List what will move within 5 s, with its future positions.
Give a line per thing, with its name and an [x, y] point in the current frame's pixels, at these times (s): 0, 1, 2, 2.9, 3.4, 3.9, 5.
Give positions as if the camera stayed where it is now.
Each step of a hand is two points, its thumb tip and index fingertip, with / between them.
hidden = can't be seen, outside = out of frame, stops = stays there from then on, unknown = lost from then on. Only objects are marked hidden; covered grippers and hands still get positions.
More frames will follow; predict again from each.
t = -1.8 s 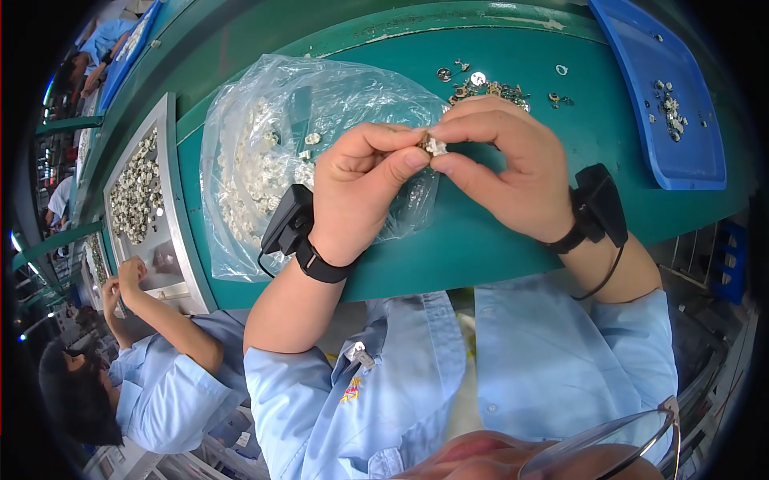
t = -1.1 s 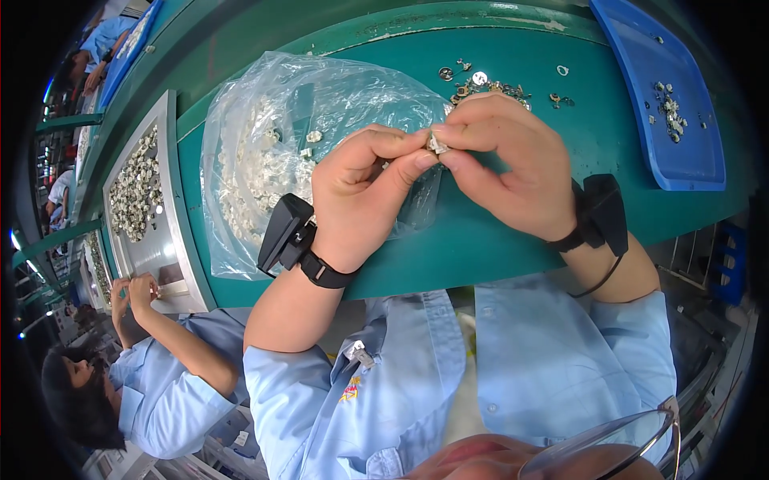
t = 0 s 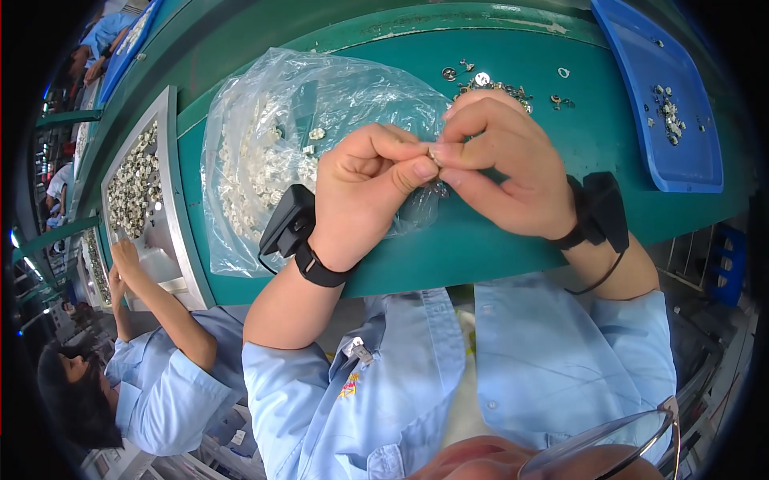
small white plastic part: hidden hidden hidden [395, 157] [395, 159] [380, 158] [456, 124]
small round green and metal disc: hidden hidden hidden [455, 115] [456, 114] [424, 152] [410, 134]
left hand: [427, 165]/[422, 158] [430, 149]/[435, 110] [398, 153]/[391, 136] [433, 152]/[434, 130] [442, 162]/[444, 126] [434, 172]/[433, 137] [412, 142]/[420, 115]
right hand: [455, 167]/[445, 154] [445, 174]/[442, 145] [659, 62]/[638, 43] [472, 122]/[468, 117] [470, 123]/[469, 117] [453, 176]/[444, 170] [463, 138]/[453, 113]

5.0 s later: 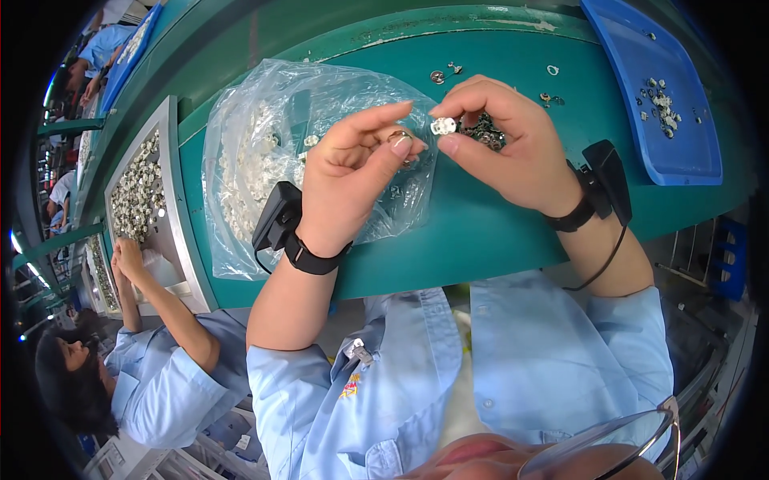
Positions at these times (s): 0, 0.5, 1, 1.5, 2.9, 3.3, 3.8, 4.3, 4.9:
small white plastic part: [443, 126] [437, 131] [424, 152] [425, 158] [438, 159] [419, 151] [428, 150] hidden hidden
small round green and metal disc: [399, 138] [419, 151] [422, 156] [423, 161] [432, 162] [418, 154] [425, 152] hidden hidden
left hand: [401, 145]/[409, 119] [417, 164]/[420, 135] [418, 168]/[403, 150] [419, 174]/[403, 161] [428, 176]/[420, 162] [418, 166]/[410, 155] [414, 146]/[421, 131] [377, 143]/[371, 120] [348, 123]/[341, 107]
right hand: [451, 140]/[440, 116] [449, 148]/[430, 122] [438, 169]/[424, 144] [438, 171]/[427, 148] [441, 173]/[446, 150] [434, 173]/[432, 154] [426, 172]/[429, 143] [567, 27]/[542, 18] [463, 109]/[460, 79]

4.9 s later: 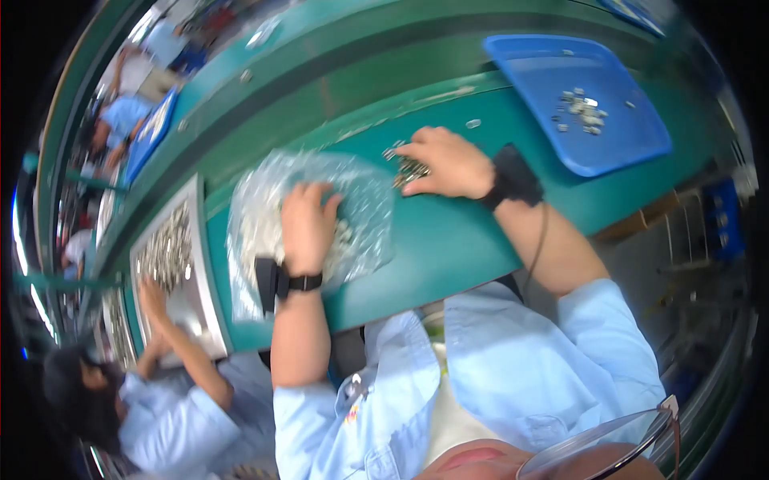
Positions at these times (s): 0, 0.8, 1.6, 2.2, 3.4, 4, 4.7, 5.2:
small white plastic part: hidden [371, 211] [357, 219] [350, 216] hidden hidden [389, 190] [390, 193]
small round green and metal disc: hidden hidden [386, 194] [377, 198] [389, 222] [365, 218] [356, 192] [374, 202]
left hand: [332, 199]/[326, 187] [368, 216]/[362, 203] [386, 212]/[386, 206] [379, 209]/[376, 188] [386, 233]/[395, 217] [353, 226]/[373, 210] [354, 202]/[358, 183] [372, 214]/[371, 192]
right hand: [412, 175]/[406, 152] [414, 160]/[418, 156] [397, 195]/[386, 184] [388, 203]/[377, 179] [392, 215]/[378, 204] [390, 217]/[383, 206] [391, 206]/[376, 189] [396, 200]/[382, 184]

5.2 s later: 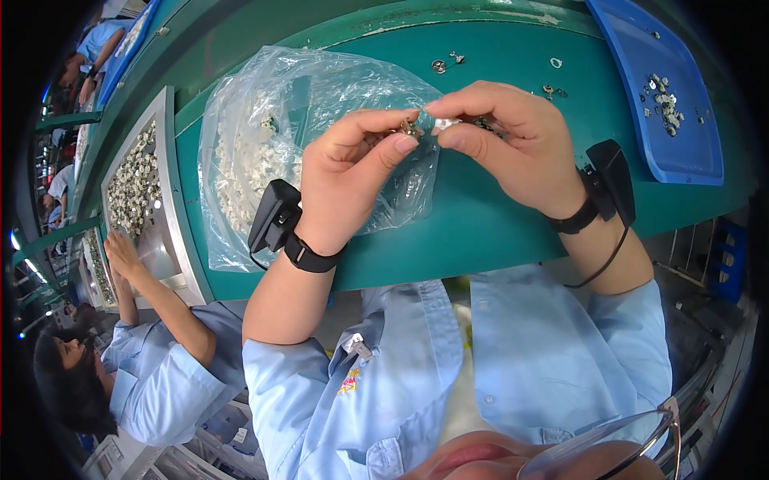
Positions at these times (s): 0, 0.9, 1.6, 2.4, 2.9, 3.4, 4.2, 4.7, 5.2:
small white plastic part: [442, 125] [438, 139] [425, 135] [423, 132] [432, 144] [429, 146] hidden hidden hidden
small round green and metal disc: [411, 130] [428, 148] [424, 142] [423, 138] [430, 149] [429, 154] hidden hidden hidden
left hand: [407, 146]/[409, 115] [424, 162]/[424, 141] [425, 154]/[423, 143] [420, 145]/[418, 133] [422, 154]/[423, 145] [406, 142]/[428, 142] [378, 133]/[373, 116] [392, 144]/[391, 128] [403, 144]/[401, 127]
right hand: [450, 137]/[433, 108] [450, 158]/[454, 140] [446, 148]/[436, 139] [446, 144]/[434, 136] [445, 165]/[436, 143] [438, 166]/[434, 133] [624, 28]/[600, 18] [563, 20]/[540, 17] [450, 116]/[441, 100]

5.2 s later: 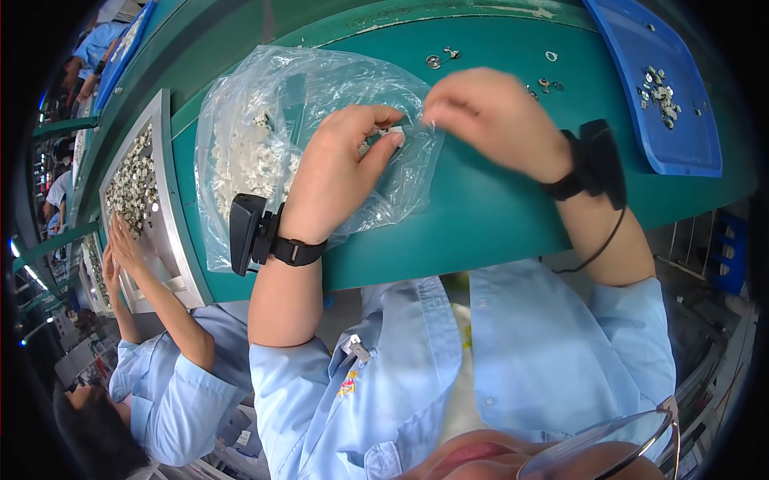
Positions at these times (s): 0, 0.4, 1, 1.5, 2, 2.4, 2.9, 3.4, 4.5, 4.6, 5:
small white plastic part: [395, 132] [388, 136] [376, 143] [365, 150] [419, 120] [469, 97] [445, 110] [441, 111] [421, 136] [411, 137] [415, 128]
small round green and metal disc: hidden hidden [420, 129] [416, 124] [405, 126] [387, 112] [395, 117] [405, 123] [417, 143] [409, 143] [413, 132]
left hand: [396, 141]/[394, 124] [401, 138]/[400, 119] [426, 142]/[418, 114] [415, 143]/[416, 117] [402, 139]/[408, 93] [381, 125]/[391, 89] [387, 130]/[401, 99] [402, 133]/[413, 103] [415, 154]/[413, 128] [412, 152]/[409, 127] [410, 143]/[402, 119]
right hand: [442, 112]/[433, 96] [462, 54]/[458, 40] [433, 126]/[418, 130] [448, 129]/[445, 115] [440, 149]/[441, 143] [459, 108]/[440, 72] [454, 119]/[427, 96] [450, 127]/[430, 98] [444, 147]/[427, 131] [442, 150]/[423, 137] [444, 138]/[423, 127]

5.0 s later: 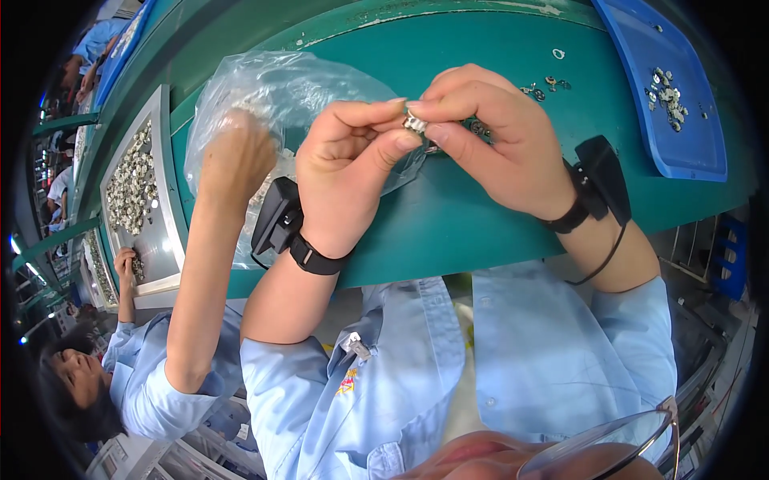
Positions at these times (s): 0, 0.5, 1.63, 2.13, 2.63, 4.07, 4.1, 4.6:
small white plastic part: hidden hidden hidden hidden [363, 113] [382, 138] [382, 137] hidden
small round green and metal disc: hidden hidden hidden hidden hidden [430, 124] [428, 125] [413, 124]
left hand: [409, 138]/[401, 114] [406, 135]/[404, 116] [295, 104]/[291, 90] [350, 135]/[345, 111] [365, 125]/[372, 96] [429, 135]/[424, 103] [428, 136]/[421, 102] [426, 145]/[420, 109]
right hand: [444, 134]/[422, 122] [433, 144]/[418, 119] [625, 8]/outside [655, 38]/[631, 21] [515, 14]/[496, 23] [443, 118]/[427, 106] [444, 118]/[427, 104] [438, 129]/[438, 125]

